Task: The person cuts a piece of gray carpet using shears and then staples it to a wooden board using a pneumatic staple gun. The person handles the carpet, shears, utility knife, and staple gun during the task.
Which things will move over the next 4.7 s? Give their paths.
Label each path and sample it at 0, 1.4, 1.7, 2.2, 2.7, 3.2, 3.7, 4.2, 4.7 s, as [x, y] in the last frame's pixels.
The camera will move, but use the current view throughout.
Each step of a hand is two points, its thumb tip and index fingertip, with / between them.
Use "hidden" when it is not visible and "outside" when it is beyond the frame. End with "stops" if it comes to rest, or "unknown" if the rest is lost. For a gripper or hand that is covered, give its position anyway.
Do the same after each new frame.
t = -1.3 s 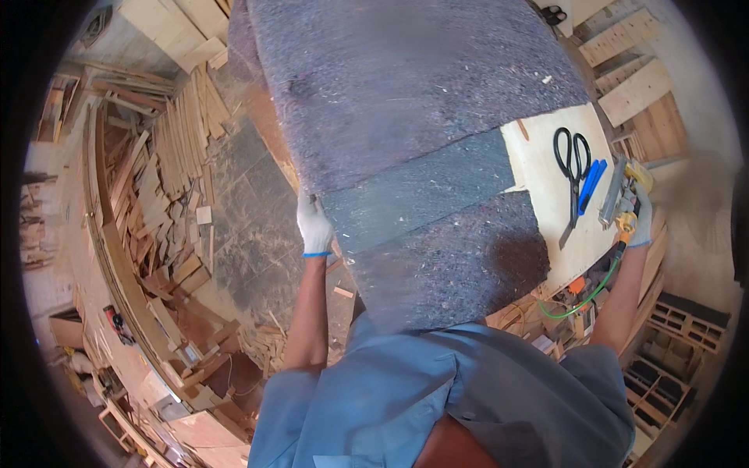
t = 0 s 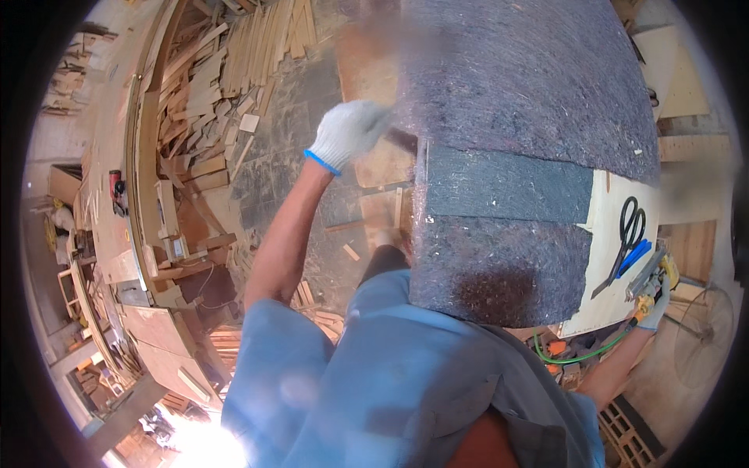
yellow pneumatic staple gun: [653, 281] [659, 277] [656, 278] [668, 277] [690, 181] [395, 93] [394, 119] [388, 127] [406, 93]
large gray carpet sheet: [521, 70] [503, 71] [511, 71] [496, 72] [467, 57] [411, 30] [375, 47] [374, 50] [395, 43]
left hand: [378, 124]/[380, 113] [404, 145]/[413, 146] [417, 150]/[415, 143] [409, 149]/[409, 138] [409, 137]/[407, 130] [401, 117]/[403, 111] [411, 130]/[409, 128] [414, 126]/[414, 119] [428, 137]/[427, 124]
right hand: [663, 274]/[658, 270] [669, 274]/[663, 267] [667, 272]/[661, 261] [680, 268]/[670, 266] [704, 193]/[696, 167] [404, 109]/[431, 110] [398, 126]/[412, 119] [395, 134]/[404, 124] [407, 102]/[423, 104]

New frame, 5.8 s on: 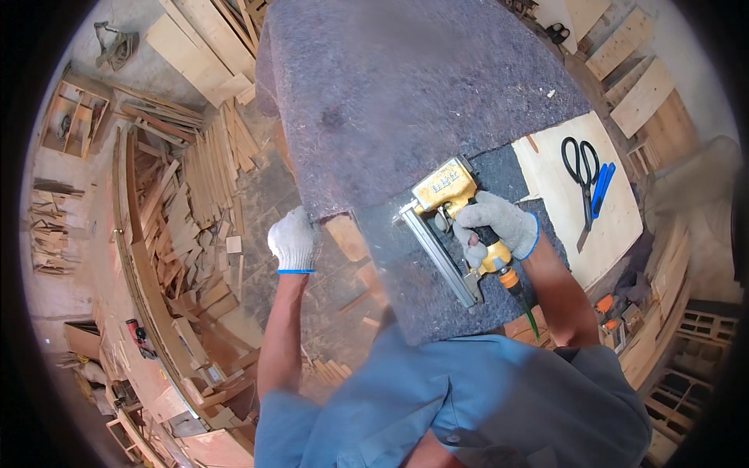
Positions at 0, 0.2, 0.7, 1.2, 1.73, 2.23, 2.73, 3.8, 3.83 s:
yellow pneumatic staple gun: [451, 213] [449, 215] [452, 212] [456, 214] [421, 173] [398, 174] [460, 155] [535, 137] [529, 140]
large gray carpet sheet: [404, 88] [403, 90] [423, 88] [405, 100] [396, 106] [382, 99] [400, 111] [413, 113] [413, 114]
left hand: [311, 220]/[305, 221] [296, 223]/[287, 223] [284, 227]/[274, 227] [321, 223]/[317, 222] [368, 210]/[358, 212] [368, 206]/[363, 209] [362, 210]/[355, 209] [351, 213]/[347, 215] [351, 213]/[347, 215]
right hand: [462, 223]/[462, 232] [457, 222]/[457, 233] [461, 222]/[456, 239] [463, 222]/[469, 235] [424, 206]/[440, 203] [404, 201]/[427, 193] [460, 184]/[474, 177] [537, 157]/[547, 158] [534, 159]/[545, 159]

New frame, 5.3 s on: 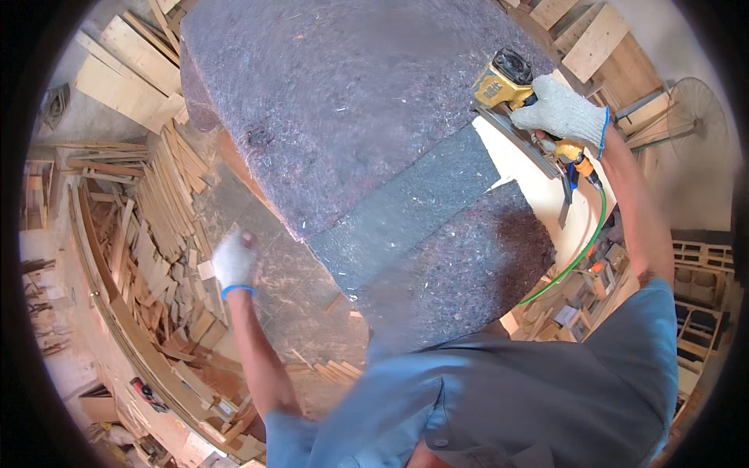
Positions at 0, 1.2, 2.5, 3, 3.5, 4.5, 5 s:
yellow pneumatic staple gun: [513, 102] [423, 84] [574, 175] [460, 127] [614, 156] [617, 177] [581, 71]
left hand: [259, 232]/[251, 230] [440, 216]/[428, 189] [387, 250]/[387, 234] [385, 243]/[381, 230] [371, 254]/[368, 239] [560, 197]/[554, 174] [556, 197]/[539, 189]
right hand: [516, 120]/[531, 123] [434, 98]/[448, 103] [588, 204]/[585, 200] [477, 142]/[485, 136] [626, 184]/[619, 169] [615, 178]/[615, 178] [590, 82]/[586, 84]

